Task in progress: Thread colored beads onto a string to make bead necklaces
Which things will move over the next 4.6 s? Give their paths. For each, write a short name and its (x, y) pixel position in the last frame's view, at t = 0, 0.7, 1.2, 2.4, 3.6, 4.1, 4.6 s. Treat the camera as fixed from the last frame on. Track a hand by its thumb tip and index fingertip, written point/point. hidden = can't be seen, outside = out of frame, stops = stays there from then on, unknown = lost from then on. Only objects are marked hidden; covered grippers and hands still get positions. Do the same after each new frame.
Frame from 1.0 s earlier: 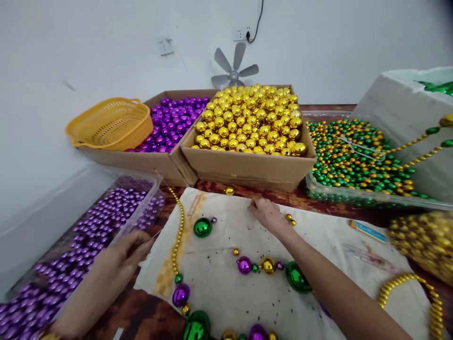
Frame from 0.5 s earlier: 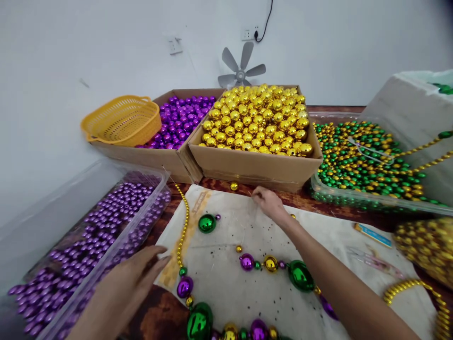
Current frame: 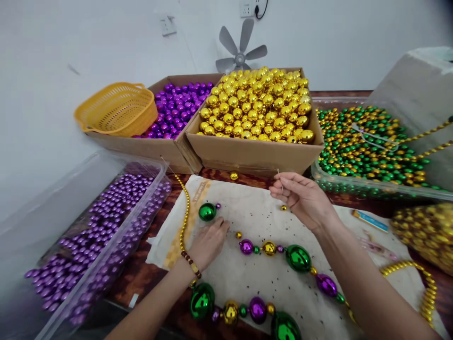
partly strung bead necklace: (269, 248) (270, 249) (283, 247) (294, 252) (293, 252) (285, 250) (282, 251)
long beading needle: (279, 174) (283, 208) (286, 236) hidden hidden hidden hidden
small pink thread snips: (377, 248) (377, 248) (377, 248) (364, 240) (315, 235) (361, 236) (366, 244)
left hand: (221, 234)/(226, 235) (222, 222)/(229, 222) (288, 209)/(285, 214) (282, 212)/(277, 213) (282, 216)/(279, 218) (259, 207)/(255, 208) (257, 208)/(255, 210)
right hand: (281, 180)/(279, 178) (271, 204)/(270, 209) (295, 204)/(291, 206) (368, 241)/(367, 241) (309, 230)/(293, 231) (362, 238)/(362, 234) (270, 205)/(264, 210)

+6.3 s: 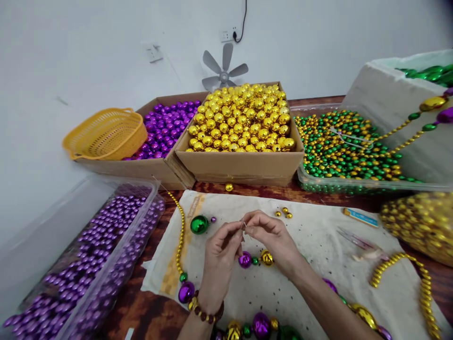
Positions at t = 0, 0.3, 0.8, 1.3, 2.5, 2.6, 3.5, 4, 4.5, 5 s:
long beading needle: (244, 230) (243, 232) (243, 232) (243, 232) (266, 208) (269, 213) (253, 217) (244, 219) (250, 222) (242, 202)
left hand: (242, 232)/(244, 225) (241, 234)/(244, 227) (240, 235)/(244, 228) (240, 235)/(245, 228) (226, 228)/(234, 219) (222, 225)/(228, 213) (244, 239)/(248, 233) (202, 225)/(195, 218) (214, 220)/(216, 221) (213, 219)/(216, 221)
right hand: (248, 227)/(249, 234) (248, 229)/(250, 236) (247, 228)/(248, 236) (247, 230)/(249, 237) (270, 205)/(266, 211) (272, 211)/(271, 217) (254, 231)/(251, 238) (264, 230)/(264, 236) (266, 233)/(267, 238) (261, 224)/(262, 228)

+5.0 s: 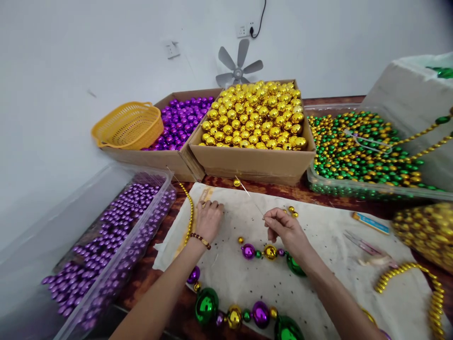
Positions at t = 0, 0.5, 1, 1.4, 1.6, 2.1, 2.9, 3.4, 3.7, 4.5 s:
large green bead: (207, 215) (209, 215) (211, 212) (222, 207) (227, 203) (251, 207) (255, 214) (236, 203) (201, 187) (202, 185)
partly strung bead necklace: (270, 252) (270, 253) (270, 253) (269, 254) (269, 253) (269, 250) (272, 248) (269, 251) (255, 255) (252, 254)
long beading needle: (250, 195) (252, 219) (251, 221) (250, 218) (252, 216) (254, 185) (249, 186) (249, 191) (233, 214) (235, 217)
left hand: (220, 211)/(222, 212) (203, 210)/(199, 201) (217, 217)/(207, 200) (227, 218)/(221, 199) (232, 211)/(225, 196) (248, 218)/(244, 194) (245, 227)/(245, 208) (235, 216)/(229, 199) (211, 196)/(202, 183) (218, 197)/(208, 183)
right hand: (267, 217)/(267, 222) (265, 225)/(266, 229) (263, 230)/(264, 235) (261, 229)/(263, 236) (262, 226)/(263, 234) (263, 210)/(261, 215) (259, 211)/(260, 217) (255, 217)/(256, 223) (249, 232)/(249, 241) (244, 230)/(246, 240)

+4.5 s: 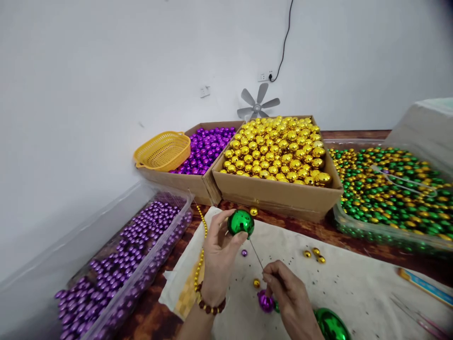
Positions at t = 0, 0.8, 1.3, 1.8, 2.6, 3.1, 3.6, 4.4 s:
large green bead: (241, 224) (242, 229) (241, 228) (237, 227) (266, 235) (276, 244) (268, 262) (267, 257)
small purple bead: (244, 253) (244, 253) (244, 253) (244, 253) (244, 253) (246, 250) (238, 228) (249, 229)
partly strung bead necklace: (276, 305) (276, 304) (276, 305) (287, 307) (292, 305) stops
long beading needle: (256, 253) (257, 256) (257, 257) (255, 261) (261, 217) (269, 224) (258, 247) (257, 244)
left hand: (243, 230)/(234, 213) (244, 236)/(234, 218) (243, 233)/(233, 216) (238, 229)/(229, 215) (242, 239)/(241, 224) (248, 253)/(252, 254) (235, 225)/(240, 222) (245, 224)/(250, 226)
right hand: (267, 271)/(268, 284) (271, 275)/(270, 290) (269, 274)/(269, 290) (270, 284)/(268, 299) (278, 254)/(278, 263) (286, 263)/(286, 271) (285, 279)/(286, 291) (282, 274)/(285, 284)

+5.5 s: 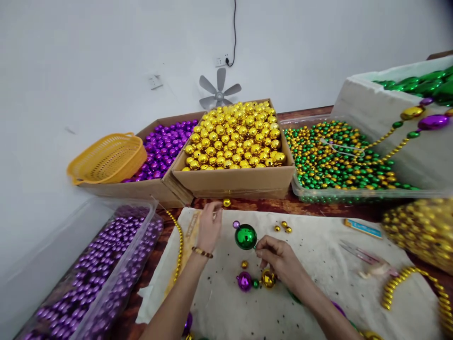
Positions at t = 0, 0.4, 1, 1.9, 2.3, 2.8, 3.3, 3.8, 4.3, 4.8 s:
large green bead: (246, 237) (249, 235) (238, 250) (235, 244) (235, 249) (231, 245) (240, 238) (239, 248) (235, 260) (236, 260)
small purple bead: (236, 225) (240, 221) (227, 237) (227, 231) (228, 239) (221, 233) (229, 233) (231, 244) hidden hidden
medium gold bead: (226, 203) (222, 205) (206, 218) (216, 220) (215, 227) (209, 224) (222, 224) (230, 235) (227, 242) (246, 237)
partly strung bead necklace: (268, 278) (267, 279) (265, 285) (262, 285) (259, 286) (258, 287) (264, 283) (262, 283) (260, 287) (263, 284)
long beading needle: (239, 229) (239, 219) (226, 237) (228, 233) (229, 241) (219, 237) (226, 230) (217, 222) (234, 204) (253, 194)
left hand: (224, 210)/(224, 206) (231, 204)/(226, 197) (198, 213)/(203, 208) (205, 219)/(207, 212) (210, 231)/(205, 218) (199, 223)/(204, 215) (214, 220)/(217, 216) (217, 217)/(224, 216) (216, 220)/(222, 208) (243, 240)/(246, 227)
right hand: (259, 252)/(259, 256) (260, 250)/(262, 255) (252, 263)/(254, 271) (245, 257)/(249, 266) (245, 260)/(249, 270) (241, 259)/(243, 265) (253, 245)/(254, 236) (251, 235)/(249, 237) (232, 224)/(230, 229) (241, 216)/(242, 217)

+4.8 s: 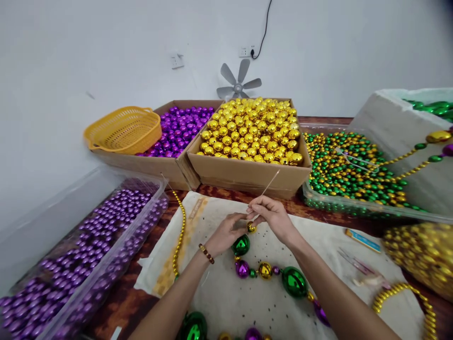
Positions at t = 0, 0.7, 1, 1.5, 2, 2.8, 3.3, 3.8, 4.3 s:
large green bead: (241, 245) (245, 245) (246, 246) (243, 242) (246, 245) (220, 255) (213, 264) (224, 283) hidden
small purple bead: hidden hidden hidden hidden hidden (209, 250) (206, 255) (230, 263) (228, 262)
medium gold bead: (251, 227) (254, 224) (254, 225) (251, 223) (260, 235) (204, 242) (203, 248) (226, 249) (234, 252)
partly strung bead necklace: (265, 270) (266, 268) (267, 268) (267, 267) (271, 268) (267, 274) (262, 280) stops
long beading needle: (268, 186) (274, 188) (275, 191) (287, 189) (266, 174) (247, 197) (243, 200) hidden hidden
left hand: (248, 228)/(252, 217) (252, 215)/(254, 209) (255, 213)/(257, 211) (246, 203)/(247, 205) (262, 228)/(267, 223) (206, 229)/(209, 230) (208, 236)/(208, 241) (230, 234)/(227, 238) (341, 191)/(341, 193)
right hand: (253, 205)/(252, 207) (259, 203)/(258, 206) (259, 202)/(258, 207) (266, 199)/(265, 203) (261, 196)/(255, 200) (246, 224)/(244, 226) (245, 226)/(244, 228) (266, 244)/(263, 245) (268, 247)/(267, 245)

